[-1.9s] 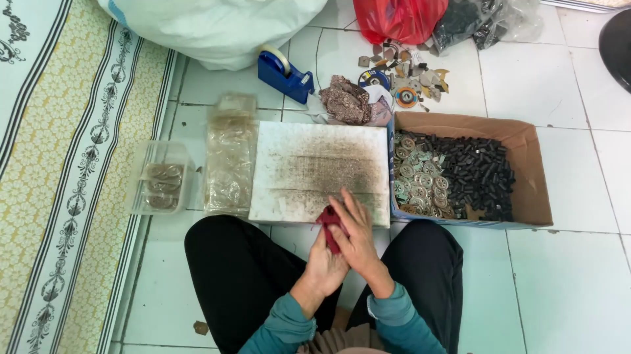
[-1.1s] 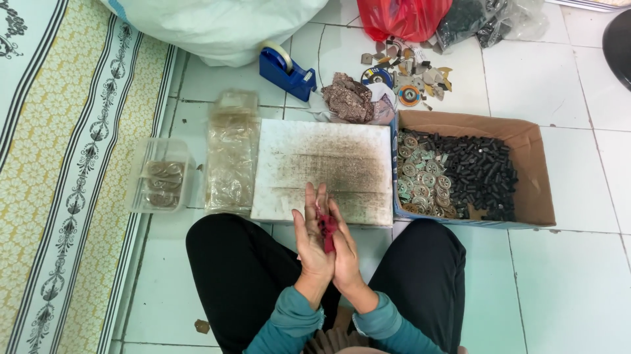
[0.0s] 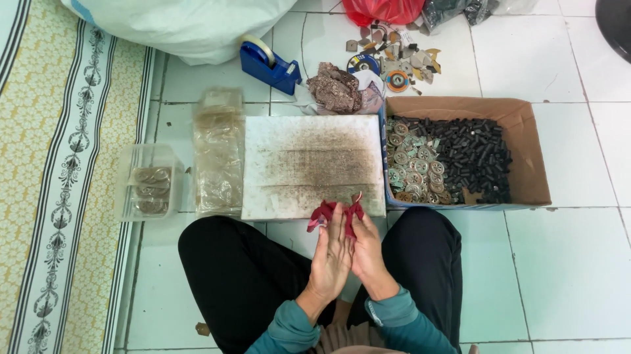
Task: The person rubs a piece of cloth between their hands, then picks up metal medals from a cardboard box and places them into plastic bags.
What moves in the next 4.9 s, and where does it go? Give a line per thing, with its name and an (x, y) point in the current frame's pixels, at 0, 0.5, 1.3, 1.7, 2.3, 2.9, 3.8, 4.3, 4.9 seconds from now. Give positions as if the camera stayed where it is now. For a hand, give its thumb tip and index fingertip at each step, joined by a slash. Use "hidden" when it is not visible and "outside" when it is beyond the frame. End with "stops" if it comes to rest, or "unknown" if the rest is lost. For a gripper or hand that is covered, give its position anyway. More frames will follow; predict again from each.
red and pink cloth: (335, 216) (311, 241) (314, 221) (313, 218) (338, 228) (307, 219) (304, 216) (325, 228) (324, 249)
left hand: (323, 228)/(345, 206) (297, 209)/(323, 191) (299, 217)/(313, 196) (309, 225)/(327, 220) (330, 220)/(318, 201) (298, 215)/(298, 194) (299, 214)/(298, 194) (323, 225)/(313, 193) (305, 225)/(324, 190)
right hand: (353, 217)/(345, 205) (305, 266)/(297, 237) (295, 270)/(294, 229) (303, 261)/(297, 228) (332, 229)/(328, 198) (305, 254)/(300, 214) (305, 259)/(302, 250) (299, 269)/(297, 234) (322, 295)/(314, 288)

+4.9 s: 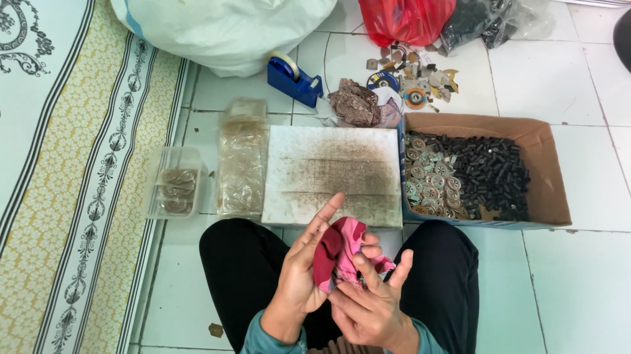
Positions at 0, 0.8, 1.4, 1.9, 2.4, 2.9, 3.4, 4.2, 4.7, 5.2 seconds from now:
red and pink cloth: (341, 252) (339, 244) (338, 234) (353, 286) (348, 268) (319, 265) (323, 227) (368, 158) (369, 121) (366, 118)
left hand: (325, 226)/(344, 195) (316, 217)/(342, 200) (308, 219)/(318, 194) (322, 226)/(356, 216) (324, 221)/(346, 212) (304, 231)/(335, 216) (307, 212)/(328, 197) (329, 194)/(366, 195) (327, 182)/(356, 183) (416, 185)/(422, 178)
right hand: (336, 298)/(329, 290) (416, 266)/(391, 235) (308, 276)/(303, 234) (343, 244)/(336, 224) (366, 233)/(354, 227) (307, 248)/(299, 226) (306, 262)/(314, 224) (369, 145)/(364, 144) (399, 105)/(404, 100) (456, 179)/(457, 173)

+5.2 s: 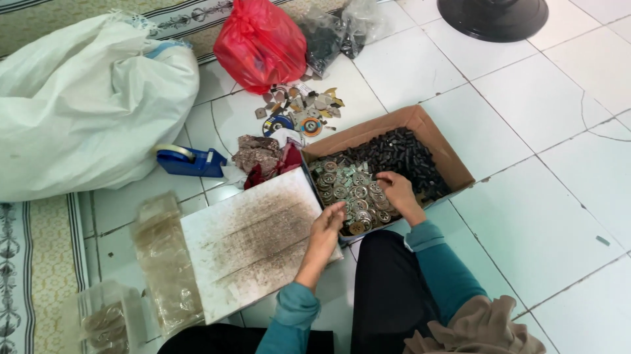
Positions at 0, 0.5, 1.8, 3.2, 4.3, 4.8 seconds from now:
round silver medal: hidden hidden (287, 211) (246, 226) stops
left hand: (341, 213)/(345, 202) (349, 216)/(352, 203) (283, 217)/(279, 207) (328, 198)/(332, 186) (344, 203)/(345, 195) (351, 195)/(357, 184)
right hand: (378, 183)/(377, 176) (365, 211)/(363, 204) (287, 212)/(287, 203) (332, 176)/(333, 173) (361, 190)/(362, 186) (358, 186)/(358, 185)

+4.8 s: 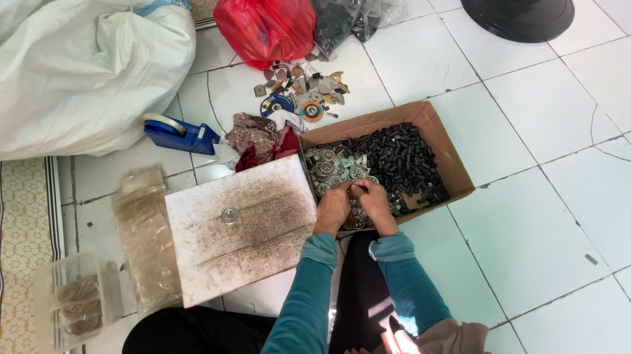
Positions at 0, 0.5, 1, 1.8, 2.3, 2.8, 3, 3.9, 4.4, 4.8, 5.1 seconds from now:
round silver medal: (350, 191) (293, 207) (230, 235) (236, 227) stops
round silver medal: hidden hidden hidden hidden hidden hidden hidden (340, 185) (338, 189) (309, 211) (274, 223)
round silver medal: hidden hidden hidden hidden hidden hidden hidden hidden (329, 197) (307, 218) (271, 237)
left hand: (345, 195)/(352, 183) (289, 215)/(288, 201) (227, 244)/(223, 233) (257, 215)/(258, 204) (331, 191)/(333, 185) (326, 192)/(326, 188) (329, 190)/(330, 187) (338, 192)/(334, 180) (323, 205)/(321, 191) (300, 226)/(301, 214) (263, 251)/(264, 236)
right hand: (353, 185)/(353, 184) (297, 206)/(295, 197) (234, 234)/(236, 227) (261, 208)/(259, 201) (348, 186)/(344, 182) (345, 193)/(340, 189) (351, 185)/(348, 181) (342, 188)/(345, 180) (345, 189)/(347, 185) (313, 211)/(314, 205) (277, 226)/(278, 220)

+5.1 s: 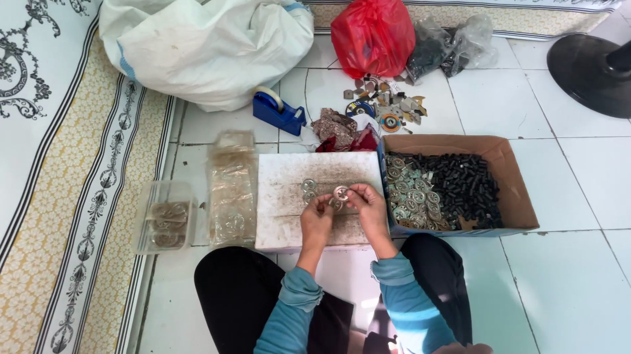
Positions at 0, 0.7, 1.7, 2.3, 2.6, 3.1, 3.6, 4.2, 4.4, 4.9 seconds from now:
round silver medal: (309, 185) (309, 185) (308, 172) stops
round silver medal: (341, 193) (311, 194) stops
round silver medal: (335, 204) (309, 207) stops
round silver medal: hidden hidden hidden hidden hidden hidden (410, 194) (409, 191) (405, 192) (351, 212)
left hand: (329, 210)/(332, 198) (306, 198)/(302, 191) (304, 175)/(299, 168) (375, 174)/(378, 166) (409, 213)/(406, 214) (403, 208)/(402, 210) (412, 193)/(412, 188) (408, 189)/(407, 188) (410, 190)/(408, 188) (350, 208)/(348, 204)
right hand: (348, 192)/(349, 188) (316, 192)/(316, 188) (312, 170)/(316, 169) (398, 166)/(397, 162) (421, 214)/(419, 204) (419, 209)/(413, 206) (418, 192)/(420, 191) (418, 192)/(419, 190) (414, 192)/(414, 189) (351, 209)/(353, 201)

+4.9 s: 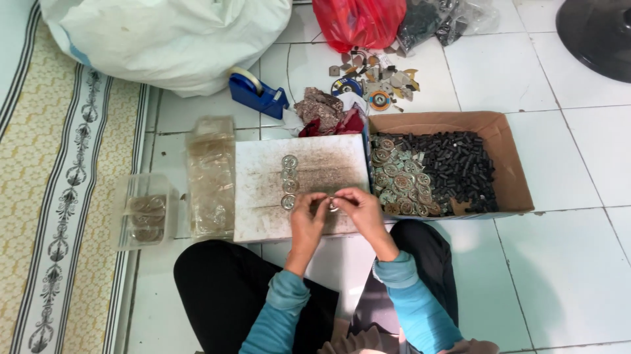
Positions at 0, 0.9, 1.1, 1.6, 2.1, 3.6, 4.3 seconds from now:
round silver medal: (333, 204) (292, 204) (284, 212) stops
left hand: (328, 202)/(326, 197) (293, 205)/(289, 201) (340, 183)/(339, 179) (380, 187)/(381, 185) (381, 190)/(381, 190) (301, 167)/(296, 156) (381, 176)/(380, 169)
right hand: (330, 202)/(333, 194) (297, 207)/(301, 201) (342, 184)/(342, 176) (401, 177)/(400, 167) (397, 185)/(395, 177) (304, 159)/(307, 154) (388, 172)/(387, 165)

